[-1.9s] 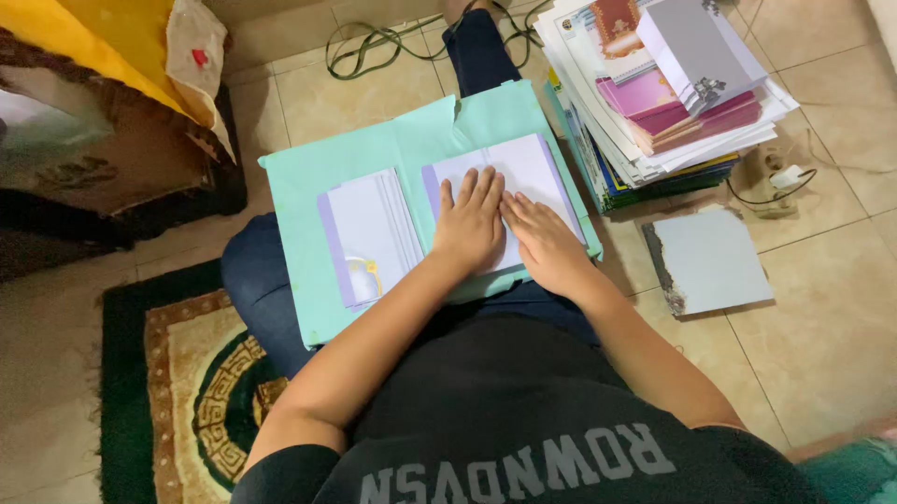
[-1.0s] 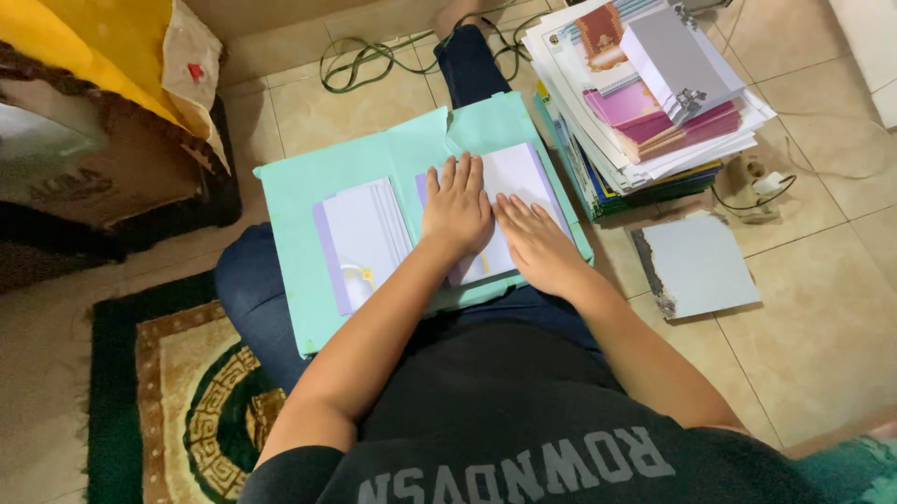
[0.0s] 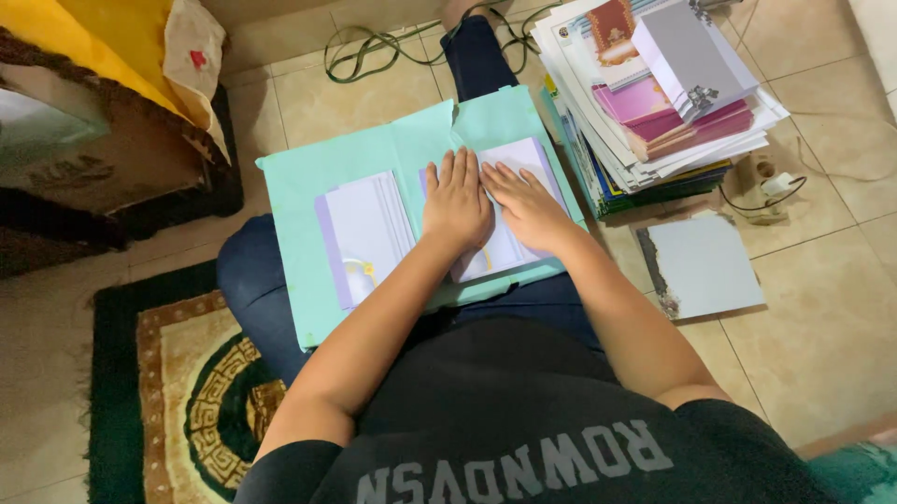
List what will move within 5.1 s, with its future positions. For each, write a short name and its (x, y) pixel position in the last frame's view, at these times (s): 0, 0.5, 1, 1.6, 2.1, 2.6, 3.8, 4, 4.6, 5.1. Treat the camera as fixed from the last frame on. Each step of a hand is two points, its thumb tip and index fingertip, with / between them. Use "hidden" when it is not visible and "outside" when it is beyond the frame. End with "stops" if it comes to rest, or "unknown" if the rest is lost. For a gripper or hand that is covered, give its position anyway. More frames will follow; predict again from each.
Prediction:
left hand: (482, 188)/(472, 156) (481, 190)/(472, 155) (481, 191)/(472, 156) (492, 208)/(489, 173) (486, 193)/(477, 158) (479, 191)/(470, 156) (475, 189)/(465, 156) (475, 188)/(463, 156) (490, 223)/(498, 207) (506, 256)/(508, 219)
right hand: (506, 207)/(480, 177) (518, 241)/(491, 207) (502, 207)/(479, 172) (505, 218)/(494, 181) (507, 225)/(492, 189) (516, 237)/(497, 203) (497, 192)/(470, 160) (505, 217)/(481, 184) (499, 185)/(474, 153) (513, 173)/(496, 145)

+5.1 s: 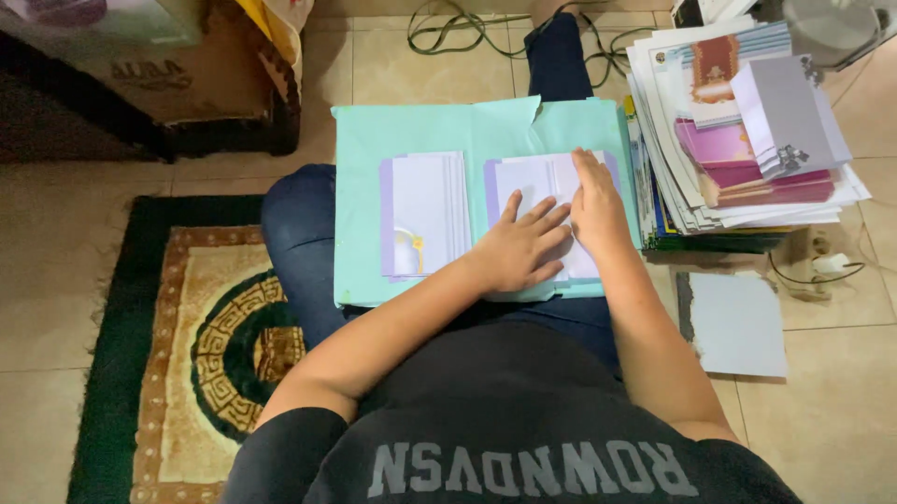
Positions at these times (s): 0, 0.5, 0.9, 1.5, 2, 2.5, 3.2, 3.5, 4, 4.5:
lavender and white invitation card: (530, 218) (480, 193) (427, 217) stops
lavender and white invitation card: hidden (555, 218) (555, 218) (555, 218) (558, 212) (549, 209) (537, 214) stops
left hand: (560, 266)/(571, 231) (467, 233)/(514, 202) (490, 289)/(482, 228) (578, 248)/(575, 202) (581, 204)/(568, 187) (563, 202)/(562, 188) (551, 207)/(558, 161) (548, 196)/(552, 161) (553, 196)/(554, 165) (557, 191)/(558, 158)
right hand: (583, 186)/(574, 154) (581, 185)/(571, 161) (579, 183)/(574, 161) (602, 227)/(627, 209) (585, 239)/(590, 218) (597, 216)/(593, 185) (572, 257)/(554, 218) (567, 212)/(552, 173) (570, 215)/(566, 183) (566, 209)/(561, 168)

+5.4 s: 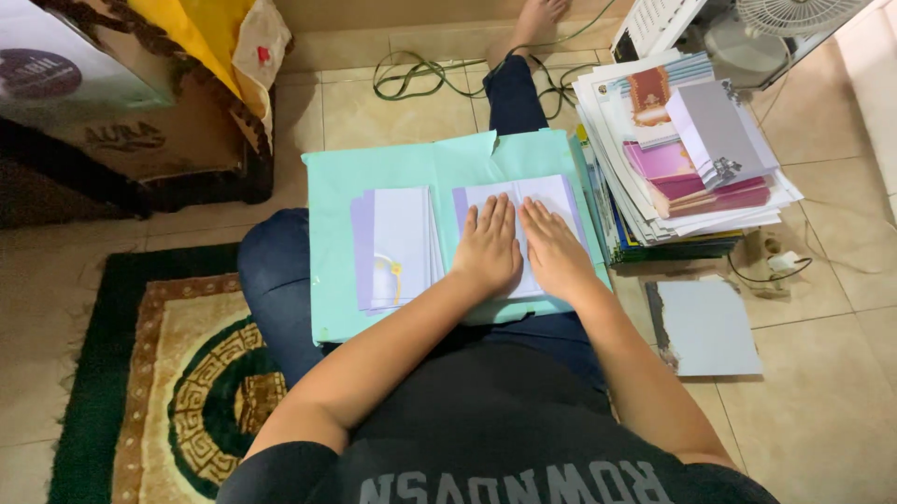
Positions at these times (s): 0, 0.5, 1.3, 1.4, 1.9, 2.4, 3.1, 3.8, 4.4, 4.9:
lavender and white invitation card: (498, 241) (495, 240) (482, 245) (474, 246) (386, 256) stops
lavender and white invitation card: hidden hidden (537, 238) (537, 238) (537, 238) (537, 238) (521, 238) (526, 237) (506, 239) (508, 240)
left hand: (514, 244)/(510, 207) (518, 246)/(510, 208) (496, 306)/(517, 266) (478, 284)/(504, 246) (463, 310)/(450, 262) (511, 238)/(491, 193) (536, 231)/(540, 221) (525, 228)/(529, 230) (503, 238)/(499, 190) (519, 224)/(519, 187)
right hand: (531, 243)/(519, 209) (525, 217)/(506, 186) (555, 239)/(538, 219) (555, 241)/(538, 222) (546, 241)/(538, 227) (561, 236)/(583, 213) (547, 245)/(532, 239) (592, 229)/(586, 206) (529, 256)/(517, 226) (539, 264)/(523, 232)

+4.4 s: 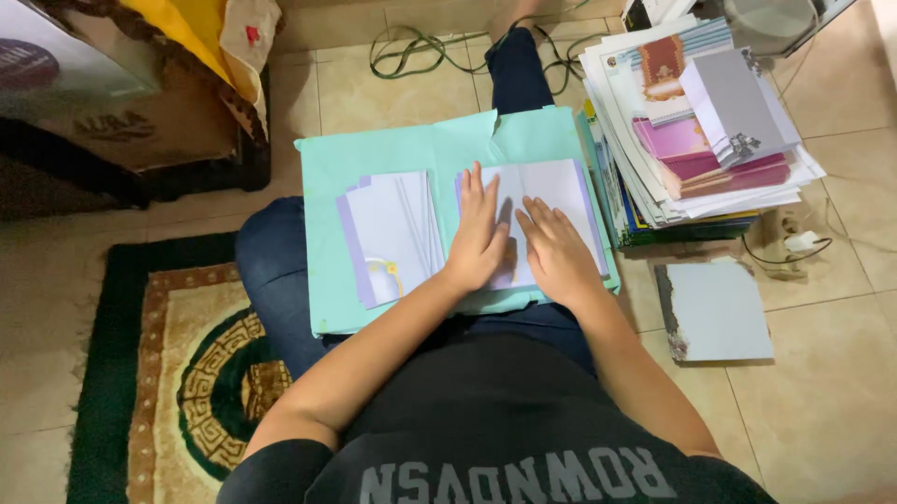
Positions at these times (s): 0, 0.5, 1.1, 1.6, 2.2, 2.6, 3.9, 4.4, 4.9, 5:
lavender and white invitation card: (502, 228) (506, 228) (503, 229) (502, 228) (504, 229) (503, 229) (503, 226) (504, 229) (492, 232) (480, 235)
left hand: (502, 225)/(497, 174) (520, 209)/(520, 169) (516, 204)/(514, 168) (516, 202)/(514, 169) (519, 204)/(519, 170) (525, 206)/(527, 173) (516, 203)/(507, 168) (532, 255)/(534, 217) (498, 290)/(522, 264) (476, 280)/(514, 247)
right hand: (530, 242)/(517, 211) (541, 250)/(524, 217) (543, 247)/(534, 209) (537, 228)/(530, 192) (535, 220)/(530, 184) (541, 244)/(534, 207) (542, 254)/(532, 215) (529, 190)/(518, 157) (528, 178)/(523, 151) (526, 179)/(523, 153)

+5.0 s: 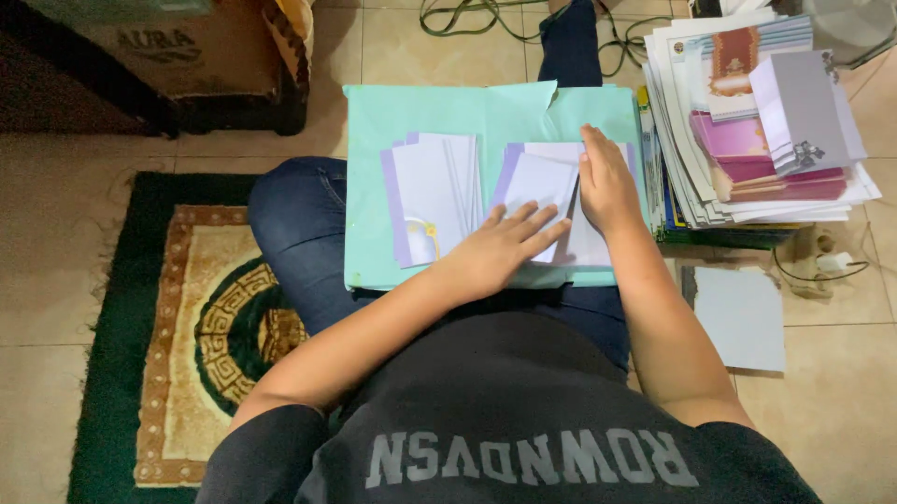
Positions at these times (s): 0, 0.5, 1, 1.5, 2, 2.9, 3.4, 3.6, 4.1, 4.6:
lavender and white invitation card: (533, 207) (415, 211) stops
lavender and white invitation card: (582, 210) (582, 210) (582, 210) (582, 210) (582, 210) (552, 197) (544, 201) stops
left hand: (520, 253)/(568, 224) (460, 282)/(464, 237) (462, 275)/(462, 257) (524, 283)/(512, 281) (564, 207)/(556, 171) (563, 206)/(569, 170) (559, 192)/(565, 154) stops
right hand: (582, 157)/(583, 129) (625, 174)/(645, 163) (616, 169)/(637, 157) (626, 162)/(638, 157) (609, 199)/(630, 177) (584, 225)/(572, 205) (580, 205)/(566, 167) (585, 235)/(572, 199) (580, 199)/(573, 164) (578, 188)/(569, 151)

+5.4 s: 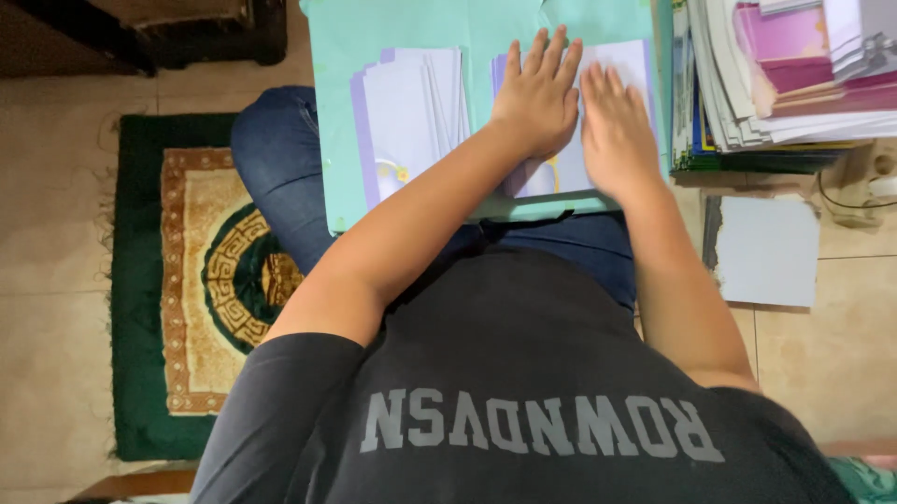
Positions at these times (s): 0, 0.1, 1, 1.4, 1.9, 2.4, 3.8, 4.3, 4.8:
lavender and white invitation card: (547, 123) (550, 126) (548, 132) (550, 131) (549, 129) (549, 127) (407, 138) stops
left hand: (576, 90)/(577, 42) (579, 85)/(582, 39) (571, 145)/(562, 87) (572, 145)/(561, 85) (573, 133)/(561, 74) (582, 144)/(574, 85) (510, 184)/(510, 136) (578, 160)/(592, 112) (592, 156)/(589, 109)
right hand: (588, 114)/(584, 71) (595, 154)/(590, 111) (589, 133)/(572, 92) (593, 140)/(577, 98) (587, 107)/(581, 62) (588, 114)/(580, 71) (594, 93)/(594, 62) (636, 123)/(659, 90) (661, 123)/(630, 109)

